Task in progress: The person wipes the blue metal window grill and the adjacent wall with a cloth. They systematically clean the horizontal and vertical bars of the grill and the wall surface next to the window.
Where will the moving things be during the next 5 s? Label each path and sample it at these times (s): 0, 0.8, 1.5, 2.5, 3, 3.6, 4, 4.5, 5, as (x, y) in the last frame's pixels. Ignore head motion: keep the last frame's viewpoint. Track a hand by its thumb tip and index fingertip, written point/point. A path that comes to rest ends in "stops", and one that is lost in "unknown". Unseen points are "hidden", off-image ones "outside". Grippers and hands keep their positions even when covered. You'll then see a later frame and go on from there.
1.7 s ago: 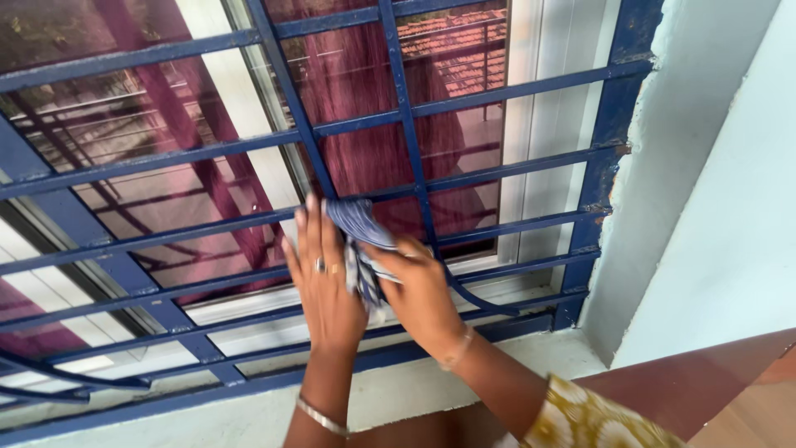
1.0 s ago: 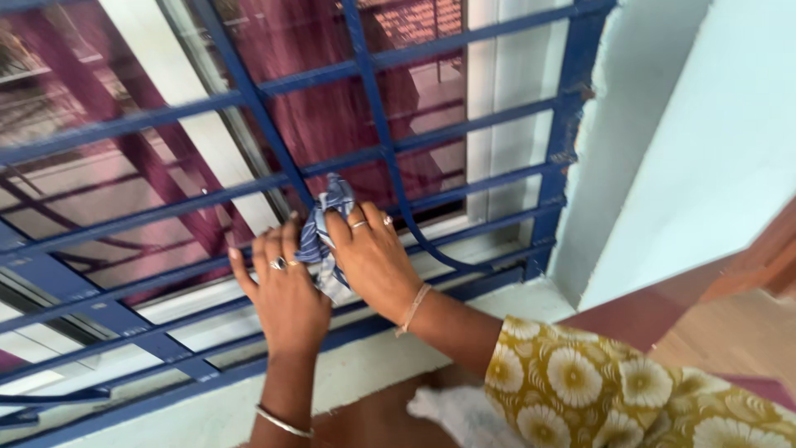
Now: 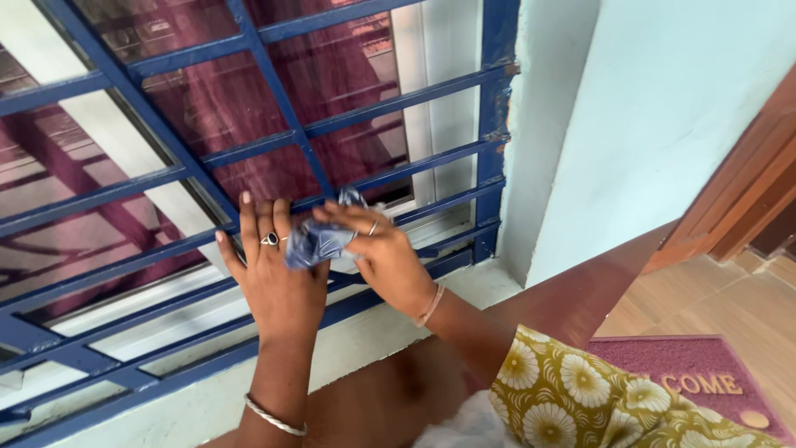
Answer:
blue and white patterned cloth: (321, 236) (327, 149) (374, 153) (389, 93) (435, 85) (459, 114) (400, 153) (375, 195) (370, 211)
left hand: (321, 249)/(281, 204) (323, 250)/(280, 205) (336, 239)/(287, 190) (339, 227)/(316, 198) (334, 226)/(308, 204) (335, 233)/(304, 197) (354, 258)/(328, 214) (354, 258)/(336, 231) (355, 261)/(334, 231)
right hand: (344, 240)/(318, 231) (318, 194)/(301, 154) (358, 209)/(363, 158) (392, 143)/(376, 97) (419, 104)/(397, 71) (430, 164)/(432, 104) (418, 186)/(392, 150) (402, 238)/(367, 210) (385, 256)/(378, 225)

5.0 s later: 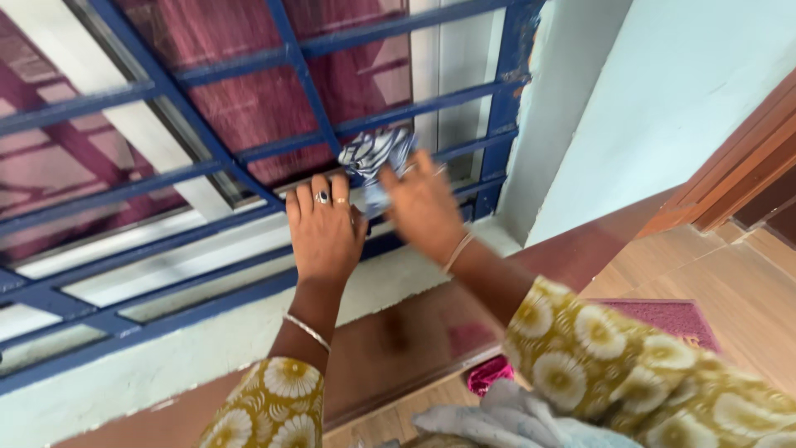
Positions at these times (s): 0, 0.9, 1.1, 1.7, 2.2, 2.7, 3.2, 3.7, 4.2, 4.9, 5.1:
blue and white patterned cloth: (377, 159) (450, 147) (349, 208) (298, 200) (319, 203) (168, 254) outside (126, 259) (110, 269) (206, 265) (257, 241)
left hand: (358, 212)/(338, 177) (338, 223)/(333, 187) (308, 241)/(295, 218) (248, 245)/(228, 212) (248, 234)/(233, 213) (69, 294)/(30, 274) outside outside outside (158, 265)/(130, 250) (154, 256)/(136, 255)
right hand: (390, 209)/(385, 175) (456, 193)/(436, 147) (366, 224)/(347, 186) (299, 196)/(287, 183) (335, 217)/(295, 195) (196, 264)/(181, 240) (0, 338)/outside (147, 269)/(141, 258) (151, 268)/(147, 262) (236, 280)/(237, 267) (270, 236)/(265, 222)

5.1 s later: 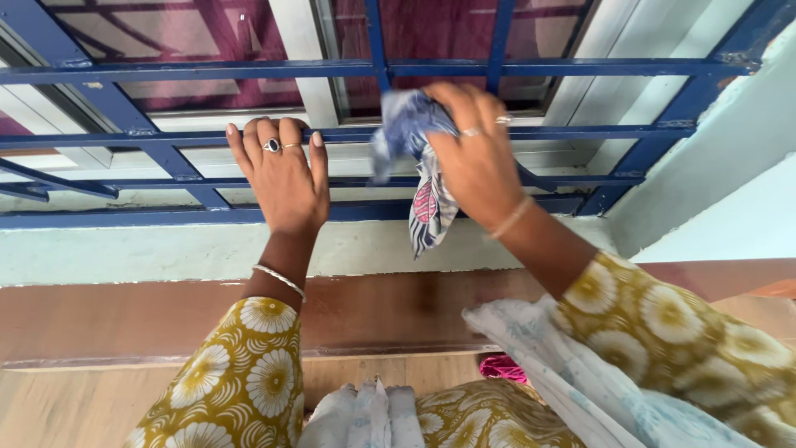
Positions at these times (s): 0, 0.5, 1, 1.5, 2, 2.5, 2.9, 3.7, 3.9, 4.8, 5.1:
blue and white patterned cloth: (417, 149) (415, 141) (330, 212) (239, 197) (348, 202) (239, 190) (380, 194) (235, 240) (199, 210) (215, 231) (284, 241)
left hand: (317, 135)/(299, 129) (318, 135)/(294, 130) (274, 185)/(219, 145) (247, 219)/(173, 187) (235, 227)/(179, 190) (226, 225)/(154, 180) (320, 205)/(300, 172) (228, 239)/(185, 203) (232, 250)/(187, 218) (206, 245)/(190, 211) (201, 247)/(195, 218)
right hand: (430, 148)/(431, 132) (445, 149)/(435, 124) (340, 213)/(337, 203) (266, 212)/(259, 202) (362, 199)/(356, 184) (256, 208)/(257, 197) (395, 194)/(392, 178) (251, 239)/(225, 224) (216, 217)/(191, 196) (238, 246)/(223, 233) (297, 243)/(293, 245)

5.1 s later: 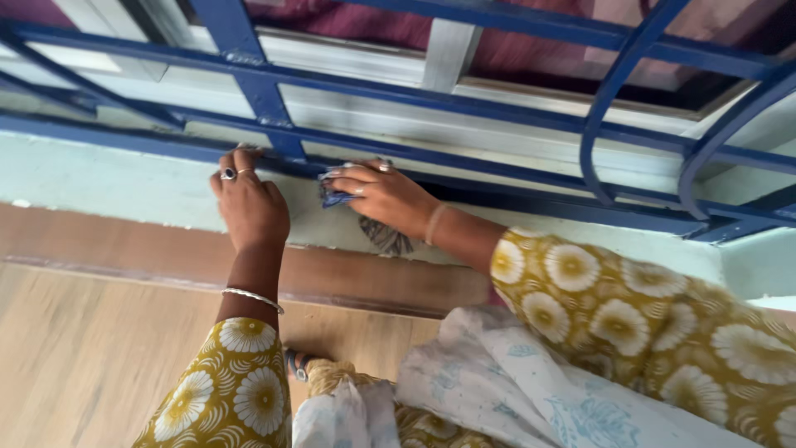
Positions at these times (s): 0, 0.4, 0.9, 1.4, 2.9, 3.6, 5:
blue and white patterned cloth: (346, 197) (357, 215) (403, 227) (634, 170) outside outside hidden
left hand: (259, 185)/(257, 153) (278, 166)/(273, 165) (321, 195)/(290, 165) (534, 178)/(515, 136) (657, 95)/(631, 68) (723, 76)/outside outside
right hand: (360, 202)/(354, 202) (340, 182)/(334, 166) (388, 197)/(376, 178) (619, 188)/(633, 146) unknown

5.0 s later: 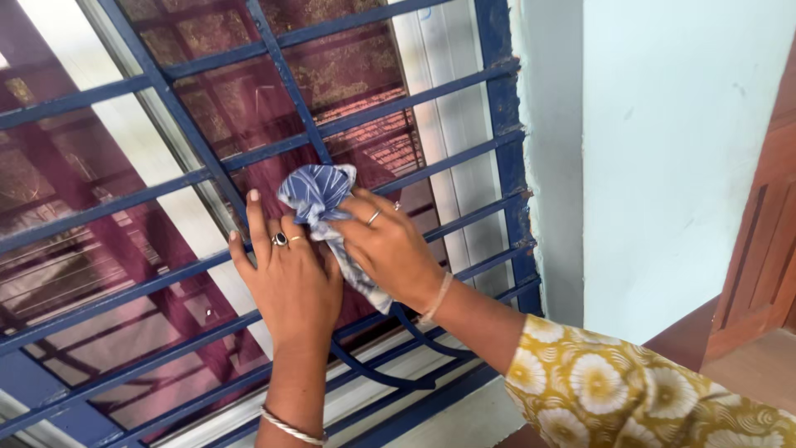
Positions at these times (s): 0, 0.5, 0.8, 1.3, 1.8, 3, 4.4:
blue and white patterned cloth: (323, 212) (300, 179) (334, 154) (266, 236) (318, 185) (312, 130) (289, 167)
left hand: (326, 243)/(293, 222) (330, 254)/(285, 222) (338, 244)/(288, 195) (261, 254)/(246, 228) (272, 117)/(288, 119) (351, 150)/(310, 98) (231, 124)/(264, 116)
right hand: (344, 235)/(328, 217) (294, 142)/(308, 106) (342, 188)/(322, 131) (366, 163)/(368, 166) (341, 189)/(366, 204) (351, 190)/(367, 197) (353, 184)/(368, 199)

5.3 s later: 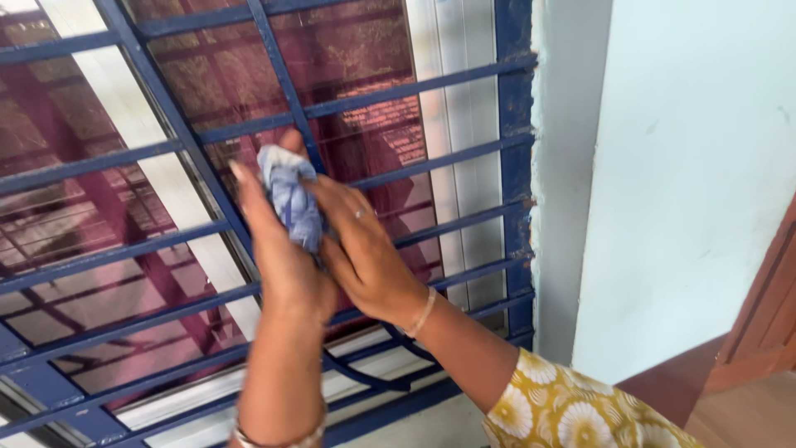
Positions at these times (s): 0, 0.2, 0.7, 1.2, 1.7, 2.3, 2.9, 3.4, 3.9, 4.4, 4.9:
blue and white patterned cloth: (291, 197) (356, 165) (345, 168) (314, 170) (331, 209) (337, 205) (333, 113) (446, 110) (472, 141) (464, 128) (412, 93)
left hand: (234, 169)/(296, 135) (283, 172)/(269, 164) (350, 224)/(296, 174) (339, 222)/(305, 179) (338, 218)/(298, 173) (344, 217)/(302, 189) (352, 218)/(301, 203) (349, 213)/(302, 193) (389, 197)/(378, 158) (402, 200)/(379, 158) (409, 200)/(385, 161)
right hand: (320, 234)/(307, 181) (365, 174)/(380, 149) (352, 132)/(338, 132) (322, 149)/(308, 140) (350, 201)/(345, 178) (337, 206)/(342, 196) (342, 124)/(329, 73) (459, 109)/(454, 58) (493, 160)/(475, 125) (493, 137)/(473, 87) (436, 88)/(416, 65)

